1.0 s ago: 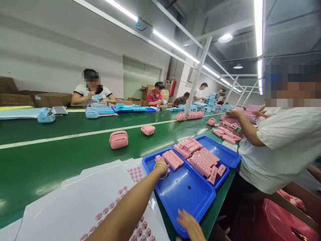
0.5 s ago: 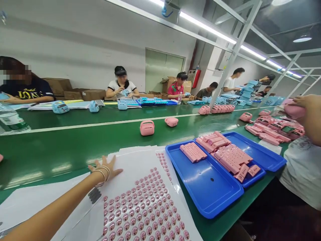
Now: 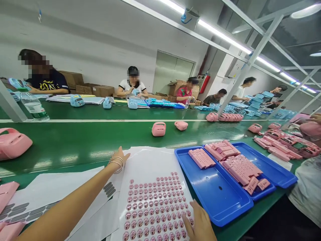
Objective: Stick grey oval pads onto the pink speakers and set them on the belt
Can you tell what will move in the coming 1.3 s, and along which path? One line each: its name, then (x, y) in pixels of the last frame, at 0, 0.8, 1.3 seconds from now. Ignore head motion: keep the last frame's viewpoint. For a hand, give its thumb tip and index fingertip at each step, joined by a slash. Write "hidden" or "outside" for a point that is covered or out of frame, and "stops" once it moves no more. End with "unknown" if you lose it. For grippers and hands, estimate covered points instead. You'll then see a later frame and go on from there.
sheet of round pink stickers: (153, 194) (143, 199) (143, 199)
left hand: (130, 153)/(123, 147) (93, 206)/(101, 182) outside
right hand: (182, 209)/(187, 199) (163, 195)/(169, 186) (112, 223)/(105, 219)

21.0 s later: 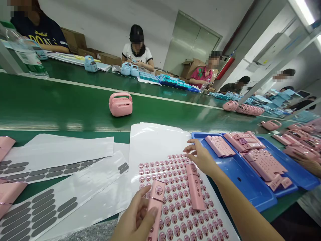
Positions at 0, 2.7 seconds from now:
long pink plastic bar with buttons: (155, 209) (182, 207)
left hand: (158, 198)/(153, 187) (144, 202)/(141, 184)
right hand: (184, 152)/(185, 145) (176, 153)/(177, 145)

